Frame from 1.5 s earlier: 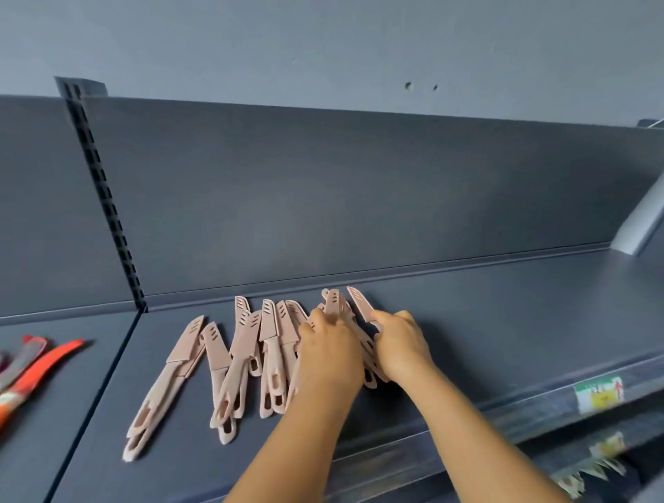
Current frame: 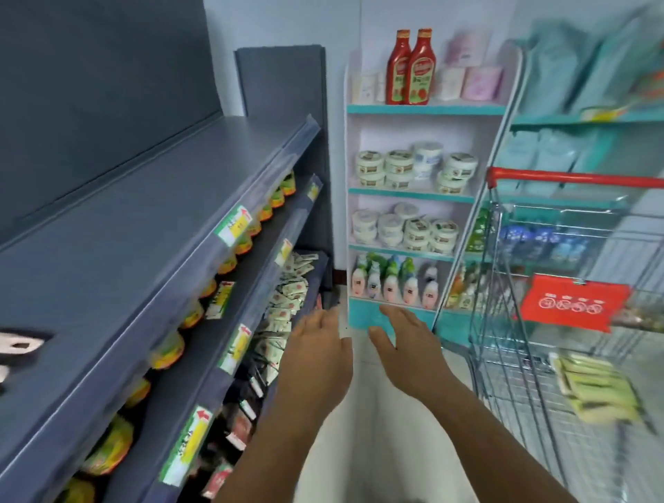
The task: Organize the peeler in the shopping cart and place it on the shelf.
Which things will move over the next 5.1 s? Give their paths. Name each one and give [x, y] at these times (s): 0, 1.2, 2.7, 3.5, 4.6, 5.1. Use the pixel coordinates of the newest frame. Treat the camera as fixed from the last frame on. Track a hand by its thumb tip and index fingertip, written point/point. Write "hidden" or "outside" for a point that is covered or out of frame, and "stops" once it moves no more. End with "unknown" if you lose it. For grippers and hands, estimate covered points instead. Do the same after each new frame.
beige peeler on yellow card: hidden hidden [606, 374] [606, 378] outside [612, 168]
beige peeler on yellow card: hidden hidden [626, 410] [619, 398] outside [659, 181]
left hand: [347, 327]/[336, 293] [604, 331]/[614, 310] [587, 372]/[594, 358] [595, 380]/[598, 360] [656, 294]/[648, 289] [611, 187]/[602, 179]
right hand: [373, 322]/[379, 300] [625, 341]/[642, 346] [603, 406]/[609, 413] [608, 390]/[616, 401] outside [648, 193]/outside

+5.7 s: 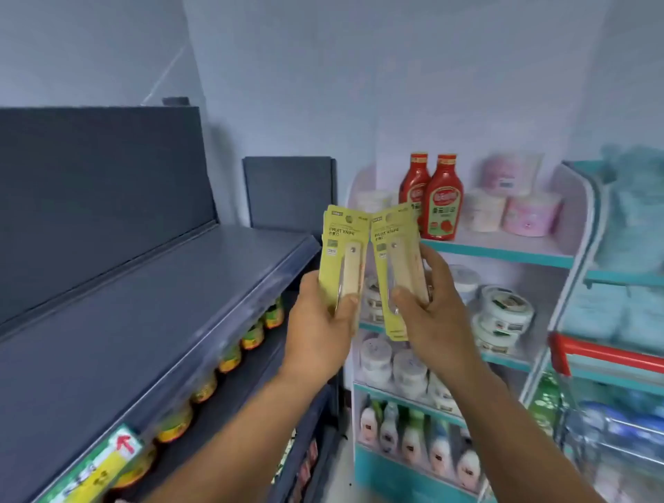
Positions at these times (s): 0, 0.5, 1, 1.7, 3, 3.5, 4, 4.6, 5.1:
beige peeler on yellow card: [343, 261] [95, 265] [5, 368] [12, 366] hidden hidden hidden hidden hidden
beige peeler on yellow card: [400, 270] [167, 268] [73, 321] [72, 335] hidden hidden hidden hidden hidden
left hand: [352, 292]/[343, 280] [112, 274]/[95, 277] [1, 351]/[7, 349] [45, 343]/[14, 344] outside outside outside outside outside
right hand: [395, 287]/[408, 244] [170, 274]/[168, 233] [77, 307]/[64, 292] [77, 308]/[73, 299] outside outside outside outside outside

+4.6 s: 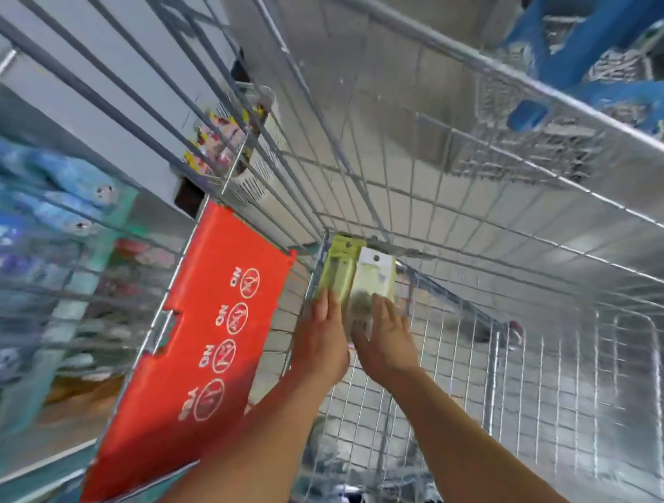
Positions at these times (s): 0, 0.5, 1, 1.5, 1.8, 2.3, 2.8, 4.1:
green peeler on yellow card: [338, 275] [343, 281] [346, 279] [355, 283] [348, 289] [352, 300] [376, 311] hidden
green peeler on yellow card: hidden [385, 281] [396, 289] [387, 291] [378, 293] [384, 301] [412, 315] hidden
left hand: [334, 332]/[328, 283] [342, 328]/[337, 283] [352, 311]/[336, 288] [347, 314]/[328, 280] [348, 318]/[322, 292] [356, 335]/[330, 311] [397, 343]/[348, 314] unknown
right hand: [357, 324]/[376, 289] [376, 308]/[397, 291] [399, 299]/[400, 303] [373, 309]/[387, 305] [371, 304]/[388, 301] [377, 321]/[392, 304] [408, 337]/[427, 303] unknown

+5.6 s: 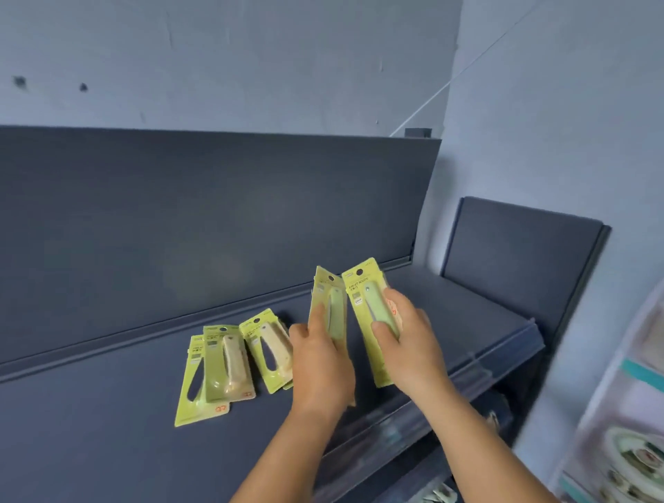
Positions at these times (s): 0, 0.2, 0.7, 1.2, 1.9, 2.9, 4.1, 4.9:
green peeler on yellow card: [331, 314] [326, 317] [324, 328] stops
green peeler on yellow card: [375, 314] [362, 314] [351, 324] stops
left hand: [334, 337]/[326, 292] [331, 349]/[321, 311] [339, 338]/[315, 317] [391, 391]/[381, 351] outside unknown
right hand: [379, 319]/[381, 285] [364, 314]/[365, 289] [360, 317]/[362, 304] [416, 370]/[426, 336] outside unknown

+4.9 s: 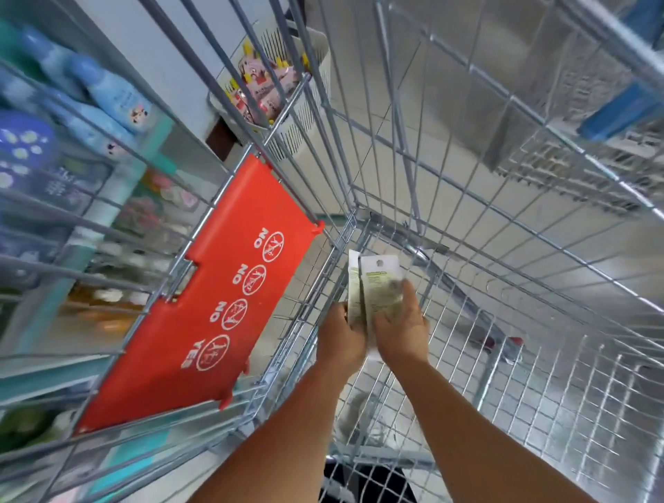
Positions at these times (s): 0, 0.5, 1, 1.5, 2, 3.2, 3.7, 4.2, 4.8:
long peeler packs with white backs: [377, 296] [390, 294] hidden hidden hidden hidden hidden hidden hidden
left hand: [362, 309]/[360, 308] [353, 336]/[356, 303] unknown
right hand: [382, 319]/[387, 284] [386, 318]/[423, 258] unknown

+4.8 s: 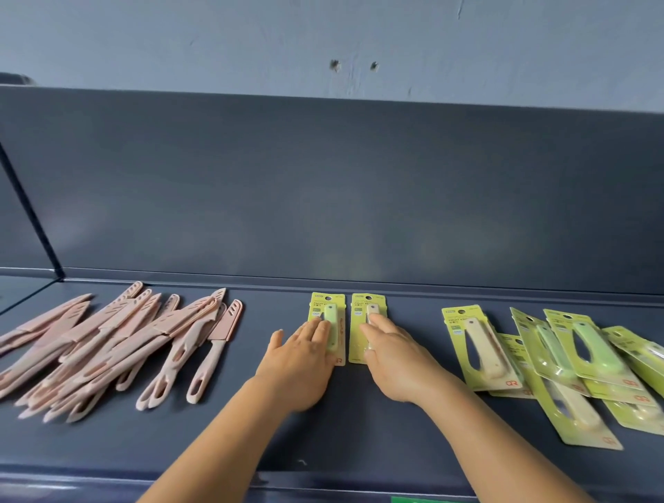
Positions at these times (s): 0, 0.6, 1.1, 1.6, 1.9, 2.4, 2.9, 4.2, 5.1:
beige peeler on yellow card: [368, 328] [358, 319] stops
beige peeler on yellow card: [481, 346] [481, 346] [481, 346] [440, 335] [417, 329] [399, 322] stops
green peeler on yellow card: [510, 379] hidden hidden [485, 349] [454, 335] [434, 323] stops
beige peeler on yellow card: [565, 399] [565, 399] [565, 399] [565, 399] [565, 399] [565, 399] [565, 399] [525, 354] [483, 324]
green peeler on yellow card: [548, 348] [548, 348] [548, 348] [548, 348] [548, 348] [548, 348] [548, 348] [555, 338] [509, 323]
left hand: [332, 344]/[330, 313] [327, 336]/[328, 303] [449, 359]/[450, 306] [465, 367]/[461, 336] [440, 356]/[434, 314] [417, 349]/[416, 313] [416, 344]/[413, 309] [550, 386]/[508, 333] [487, 345]/[486, 308]
right hand: [371, 348]/[361, 328] [362, 337]/[348, 317] [452, 338]/[442, 292] [503, 371]/[482, 335] [478, 359]/[452, 321] [458, 350]/[431, 311] [456, 349]/[429, 315] [582, 358]/[547, 339] [542, 341]/[511, 310]

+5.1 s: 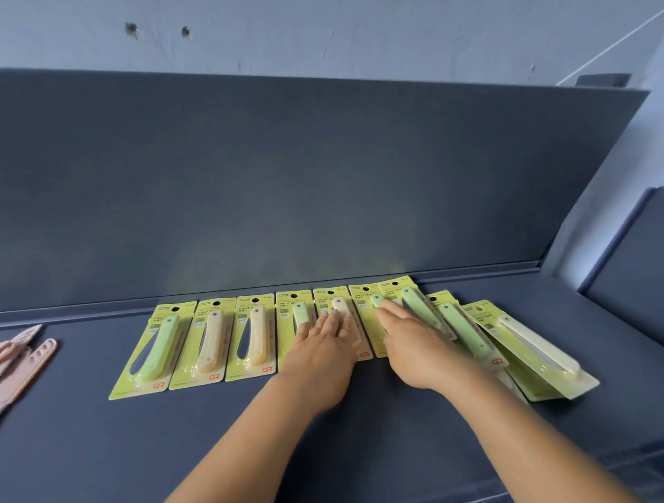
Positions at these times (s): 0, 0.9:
green peeler on yellow card: [373, 316] [389, 316]
green peeler on yellow card: [418, 308] [439, 309]
left hand: [347, 346]/[349, 304] [418, 333]/[411, 308]
right hand: [398, 332]/[374, 302] [457, 335]/[421, 319]

